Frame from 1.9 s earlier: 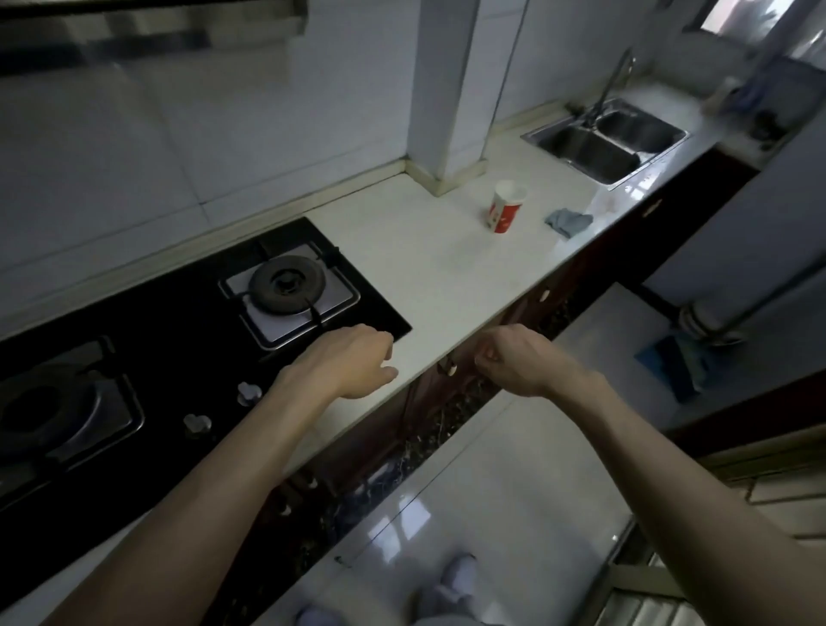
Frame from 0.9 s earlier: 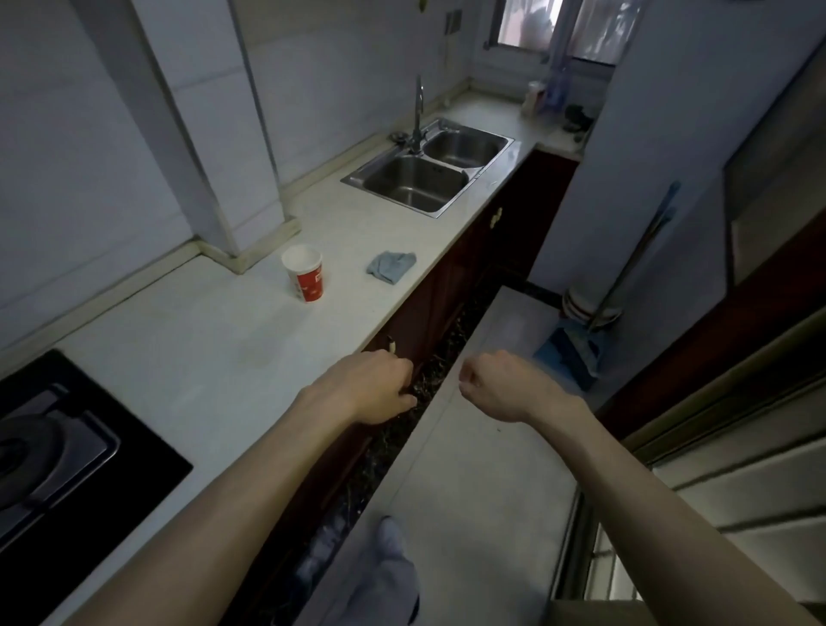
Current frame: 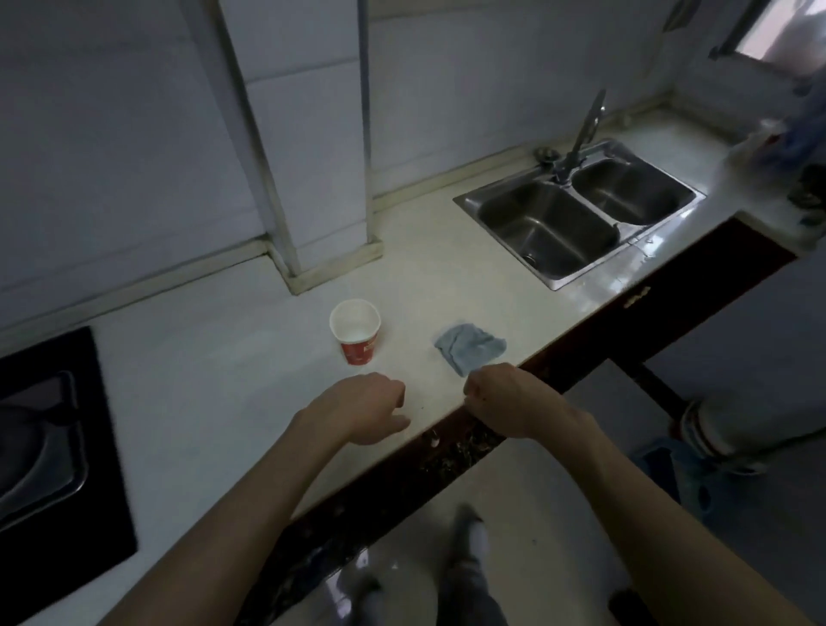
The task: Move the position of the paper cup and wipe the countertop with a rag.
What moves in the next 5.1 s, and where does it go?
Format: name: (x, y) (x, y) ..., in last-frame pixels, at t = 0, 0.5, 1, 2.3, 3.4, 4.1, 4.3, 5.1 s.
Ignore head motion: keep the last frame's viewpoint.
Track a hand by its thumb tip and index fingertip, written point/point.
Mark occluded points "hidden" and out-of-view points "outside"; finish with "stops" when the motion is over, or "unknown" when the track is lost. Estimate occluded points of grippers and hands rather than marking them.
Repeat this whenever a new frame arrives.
red and white paper cup: (356, 332) (356, 332) (356, 332) (240, 267) (233, 265) stops
left hand: (409, 415)/(399, 399) (410, 372)/(393, 370) (348, 374)/(338, 358) (221, 276)/(239, 280) (290, 328)/(298, 324) (484, 412)/(473, 377) (495, 423)/(475, 387) (494, 401)/(480, 390)
right hand: (472, 389)/(488, 407) (457, 327)/(459, 334) (379, 335)/(371, 296) (236, 284)/(229, 235) (367, 309)/(360, 305) (521, 431)/(510, 421) (559, 432)/(549, 424) (481, 380)/(458, 356)

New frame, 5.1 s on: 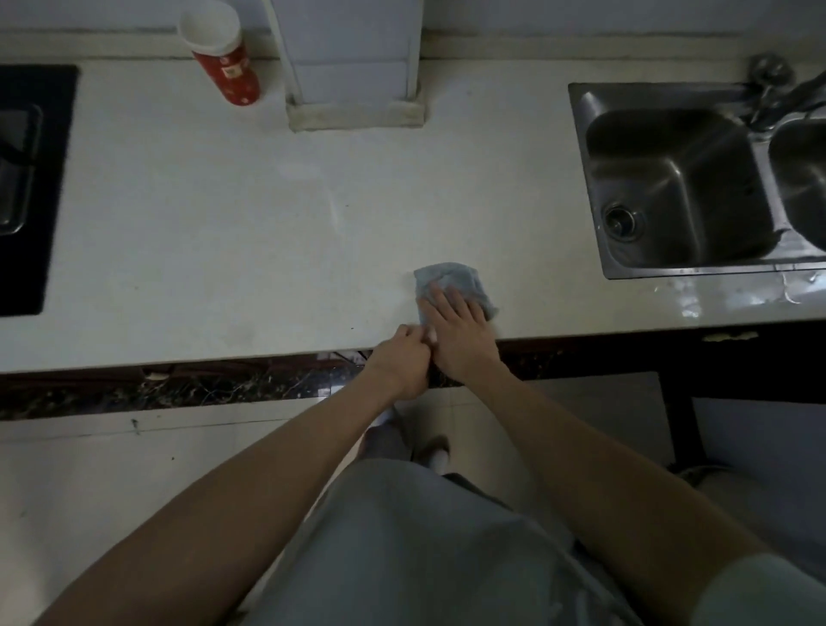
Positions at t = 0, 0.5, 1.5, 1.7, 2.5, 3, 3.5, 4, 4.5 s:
blue-grey rag: (453, 292) (576, 320) (548, 137) (547, 99) (450, 85) (566, 109) (462, 112) (539, 129) (468, 150)
left hand: (425, 368)/(424, 345) (481, 345)/(495, 312) (521, 195)/(513, 163) (519, 187)/(514, 162) (510, 192)/(509, 152) (510, 195)/(513, 160) (489, 234)/(483, 208) (484, 246)/(475, 209) (495, 290)/(485, 260)
right hand: (431, 336)/(425, 296) (554, 360)/(568, 310) (540, 161)/(541, 117) (534, 121)/(538, 81) (436, 109)/(429, 67) (559, 137)/(553, 92) (444, 136)/(446, 97) (537, 164)/(530, 116) (453, 186)/(455, 139)

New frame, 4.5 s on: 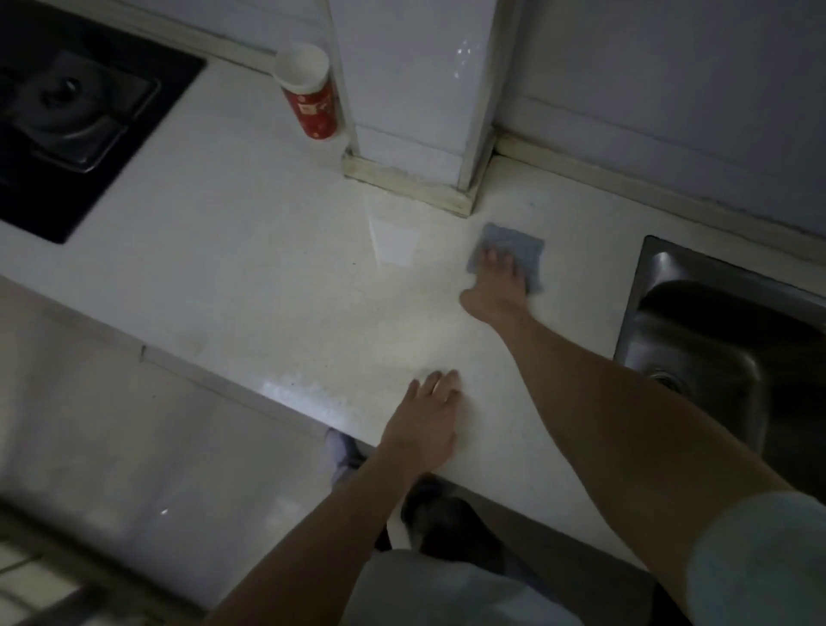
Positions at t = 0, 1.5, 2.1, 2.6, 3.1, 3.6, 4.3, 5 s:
blue-grey rag: (507, 257) (570, 485) (386, 425) (411, 313) (407, 223) (383, 222) (292, 263) (202, 335)
left hand: (448, 420)/(458, 382) (370, 480)/(388, 453) (331, 460)/(351, 432) (311, 366)/(331, 343) (315, 304)/(338, 279) (297, 312)/(320, 292) (158, 348)/(190, 327) (143, 361)/(173, 339)
right hand: (466, 289)/(489, 244) (534, 527)/(553, 465) (346, 457)/(370, 402) (382, 349)/(396, 296) (372, 250)/(399, 207) (377, 265)/(369, 218) (276, 311)/(280, 259) (155, 346)/(205, 315)

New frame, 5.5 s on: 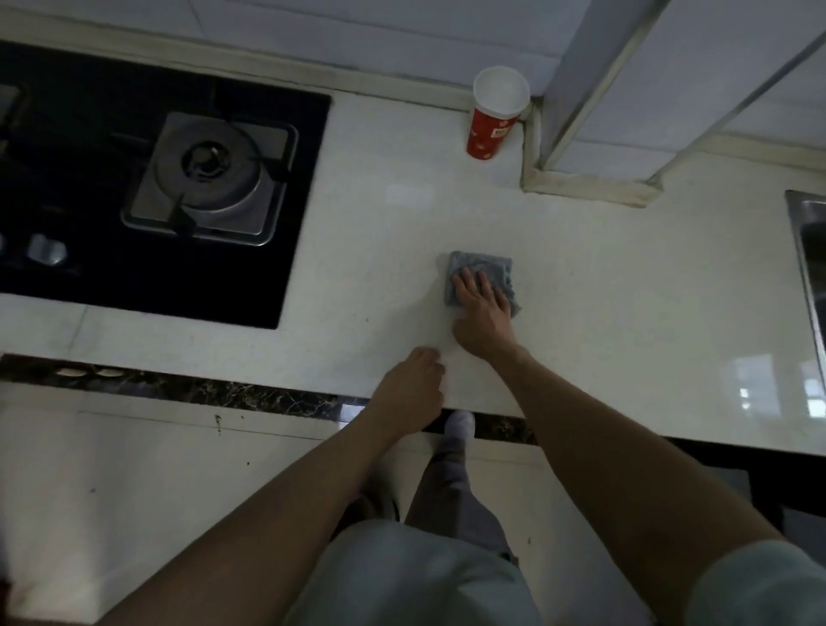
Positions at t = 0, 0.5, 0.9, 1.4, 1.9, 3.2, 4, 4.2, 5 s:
blue-grey rag: (480, 281) (495, 182) (497, 161) (493, 172) (497, 287) (384, 308) (385, 136) (372, 112) (342, 168)
left hand: (436, 383)/(439, 366) (459, 312)/(458, 289) (461, 306)/(462, 281) (461, 310)/(463, 285) (413, 351)/(419, 332) (324, 394)/(332, 376) (346, 230)/(350, 204) (345, 234)/(353, 203) (340, 268)/(352, 247)
right hand: (459, 319)/(460, 271) (477, 220)/(475, 175) (482, 195)/(477, 152) (476, 215)/(473, 167) (486, 334)/(476, 280) (381, 352)/(360, 302) (376, 173)/(366, 130) (361, 147)/(351, 106) (329, 214)/(319, 167)

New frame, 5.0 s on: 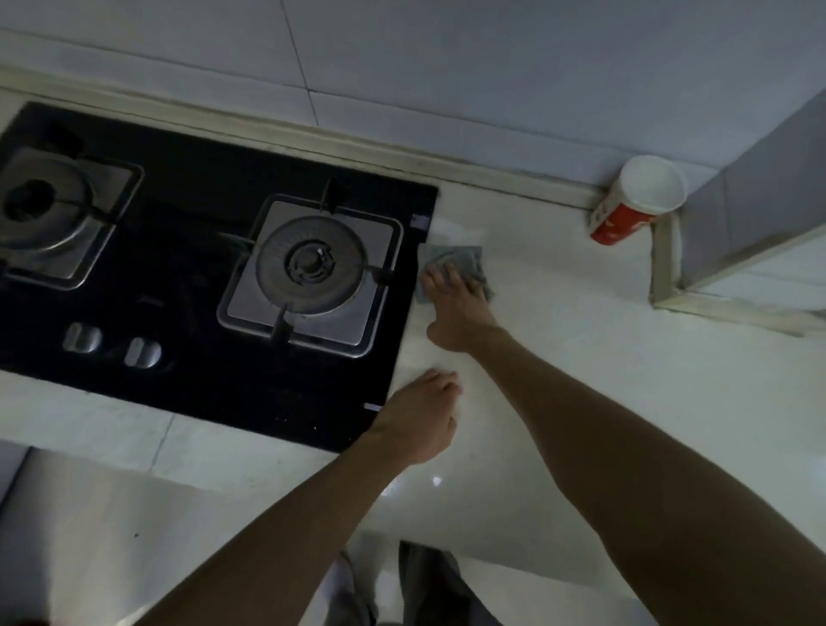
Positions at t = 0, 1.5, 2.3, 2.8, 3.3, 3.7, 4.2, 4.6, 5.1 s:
blue-grey rag: (452, 274) (500, 463) (504, 237) (547, 228) (620, 311) (624, 276) (572, 314) (451, 404) (409, 489)
left hand: (451, 402)/(462, 371) (426, 496)/(439, 453) (491, 380)/(493, 334) (483, 378)/(490, 343) (488, 390)/(488, 339) (482, 390)/(491, 339) (482, 387)/(491, 342) (396, 492)/(403, 481) (347, 601)/(359, 560)
right hand: (434, 324)/(425, 269) (468, 509)/(475, 444) (495, 272)/(482, 227) (528, 261)/(530, 214) (595, 345)/(594, 296) (593, 305)/(600, 263) (546, 350)/(545, 301) (432, 459)/(423, 397) (381, 552)/(377, 483)

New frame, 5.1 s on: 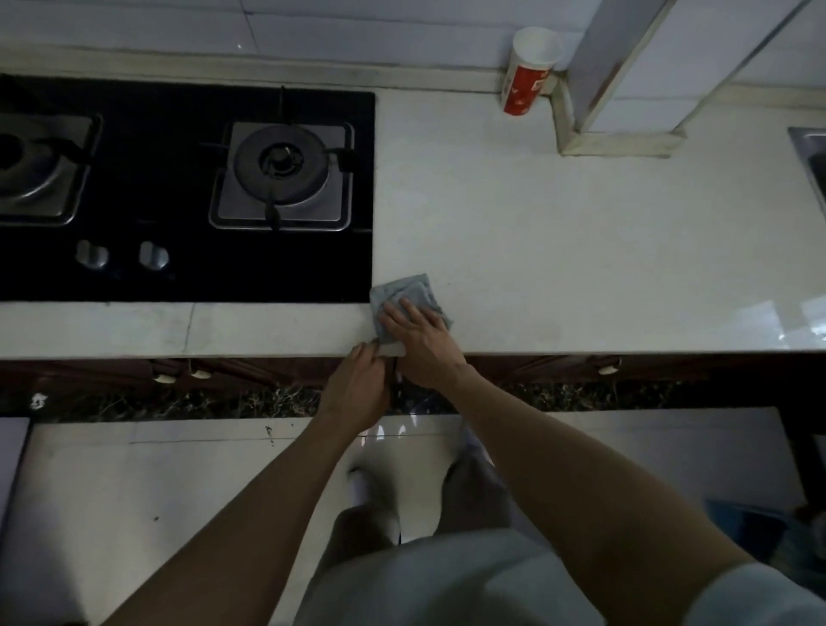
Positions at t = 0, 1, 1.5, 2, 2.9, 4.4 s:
blue-grey rag: (407, 307) (789, 308) (775, 229) (532, 225) (731, 311) (432, 200)
left hand: (379, 390)/(380, 367) (653, 339)/(658, 313) (610, 334)/(604, 308) (576, 341)/(563, 306) (573, 351)/(568, 332) (503, 314)/(496, 294)
right hand: (396, 359)/(381, 310) (779, 345)/(765, 302) (741, 240)/(754, 217) (535, 254)/(511, 225) (718, 342)/(700, 316) (440, 230)/(410, 202)

